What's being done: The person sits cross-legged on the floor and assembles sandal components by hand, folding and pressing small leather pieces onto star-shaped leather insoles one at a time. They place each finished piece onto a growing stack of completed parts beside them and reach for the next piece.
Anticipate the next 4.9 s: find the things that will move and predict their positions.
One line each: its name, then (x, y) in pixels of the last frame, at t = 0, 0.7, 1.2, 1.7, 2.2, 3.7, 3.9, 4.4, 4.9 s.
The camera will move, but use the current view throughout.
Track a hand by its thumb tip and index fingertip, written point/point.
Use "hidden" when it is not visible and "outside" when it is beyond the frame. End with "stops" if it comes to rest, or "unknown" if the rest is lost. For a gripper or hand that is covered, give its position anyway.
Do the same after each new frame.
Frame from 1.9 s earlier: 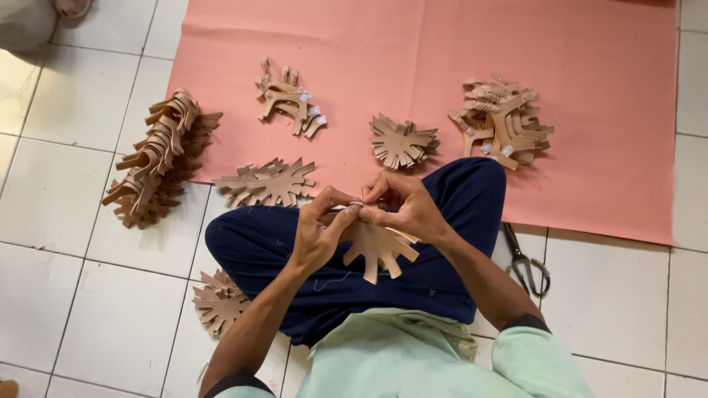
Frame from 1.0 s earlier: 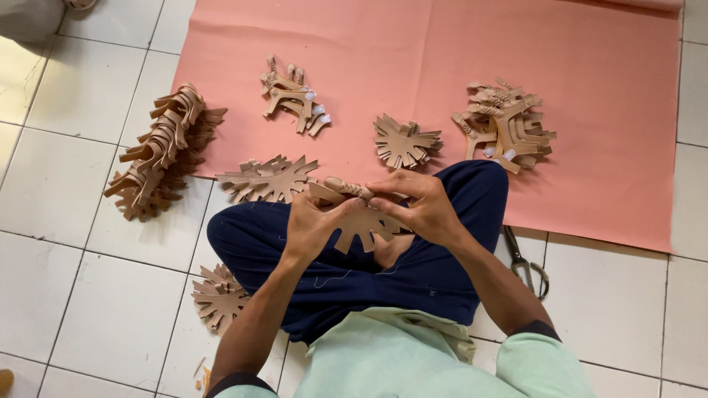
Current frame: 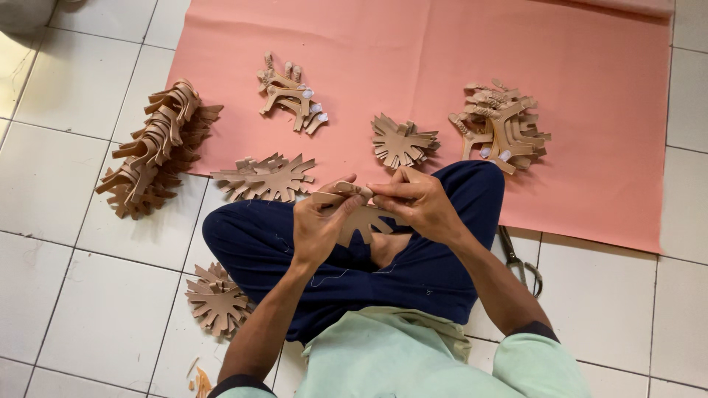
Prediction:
tan star-shaped leather piece with attached strap: (358, 217) (380, 202) (369, 220) (369, 218) (351, 175) (121, 191) (120, 190) (125, 185) (125, 185)
tan branched leather strap: (284, 92) (284, 92) (284, 92) (284, 92) (284, 92) (284, 92) (284, 92) (283, 93) (297, 101)
left hand: (360, 200)/(363, 196) (351, 183)/(358, 176) (353, 188)/(341, 164) (360, 200)/(347, 174) (357, 200)/(340, 178) (121, 171)/(113, 169) (124, 178)/(123, 185) (266, 99)/(258, 96) (300, 121)/(300, 117)
right hand: (378, 203)/(371, 183) (399, 185)/(390, 179) (381, 194)/(381, 186) (374, 197)/(379, 190) (368, 188)/(366, 166) (310, 206)/(306, 199) (307, 201)/(303, 196) (336, 202)/(334, 198) (336, 163)/(343, 147)

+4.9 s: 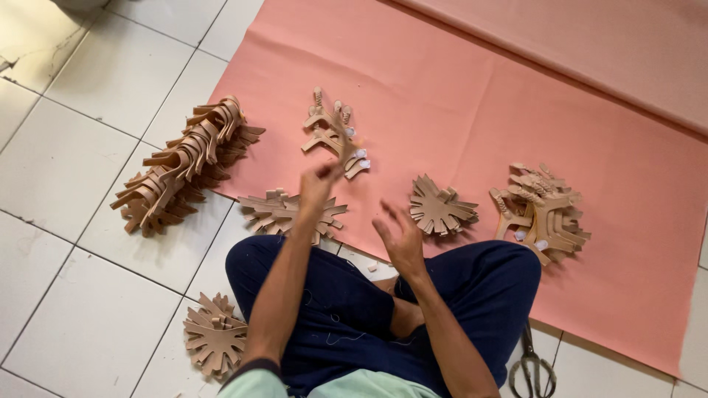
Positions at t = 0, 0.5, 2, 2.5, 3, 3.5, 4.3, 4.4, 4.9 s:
tan branched leather strap: (342, 142) (401, 226) (463, 314) (452, 318) (457, 326) hidden hidden hidden (432, 329)
tan star-shaped leather piece: (438, 208) (438, 208) (433, 224) (419, 302) (410, 297) (409, 286) (394, 300) (397, 291) (407, 312)
left hand: (344, 166)/(344, 161) (388, 231)/(388, 222) (421, 217)/(423, 205) (416, 277)/(422, 266) (417, 284)/(412, 269) (420, 273)/(420, 271) (403, 287)/(407, 277) (401, 278)/(409, 270) (399, 282)/(400, 280)
right hand: (375, 223)/(384, 205) (399, 243)/(407, 221) (496, 283)/(489, 275) (439, 280)/(430, 277) (430, 280)/(429, 271) (428, 274)/(432, 268) (414, 296)/(417, 277) (415, 292)/(414, 270) (411, 288)/(407, 279)

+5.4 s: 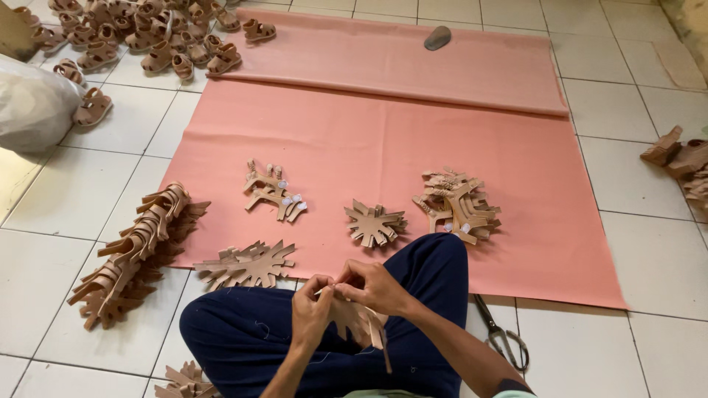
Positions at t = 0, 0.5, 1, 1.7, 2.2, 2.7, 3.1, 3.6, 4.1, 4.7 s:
tan branched leather strap: (382, 336) (374, 334) (376, 333) (378, 330) (379, 248) (380, 236) (378, 268) (374, 309) (380, 313) hidden
tan star-shaped leather piece: (354, 316) (348, 315) (355, 324) (342, 317) (343, 302) (340, 303) (334, 293) (350, 293) (351, 301) (347, 309)
left hand: (330, 287)/(334, 287) (340, 296)/(346, 282) (338, 309)/(337, 287) (336, 297)/(327, 284) (336, 291)/(340, 275) (333, 277)/(333, 267) (323, 264)/(325, 256) (329, 265)/(333, 261) (332, 268)/(338, 265) (329, 279)/(324, 277)
right hand: (338, 289)/(341, 287) (347, 293)/(353, 284) (344, 298)/(349, 291) (338, 291)/(339, 289) (346, 286)/(349, 268) (347, 282)/(347, 268) (334, 274)/(328, 251) (335, 267)/(338, 261) (339, 277)/(346, 267) (337, 283)/(336, 276)

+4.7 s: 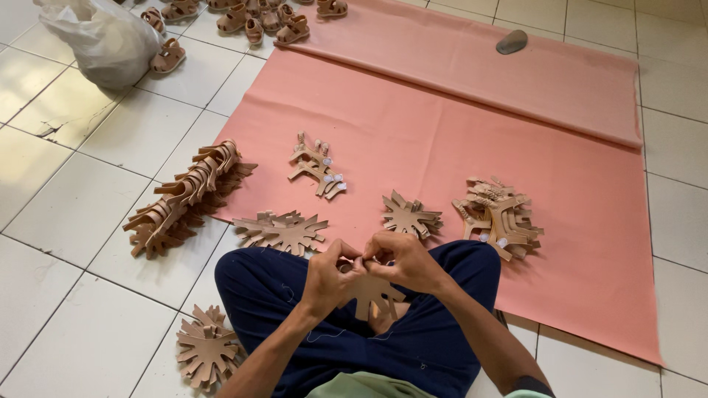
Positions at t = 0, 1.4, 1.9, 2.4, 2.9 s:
tan branched leather strap: hidden (433, 235) (407, 305) hidden hidden

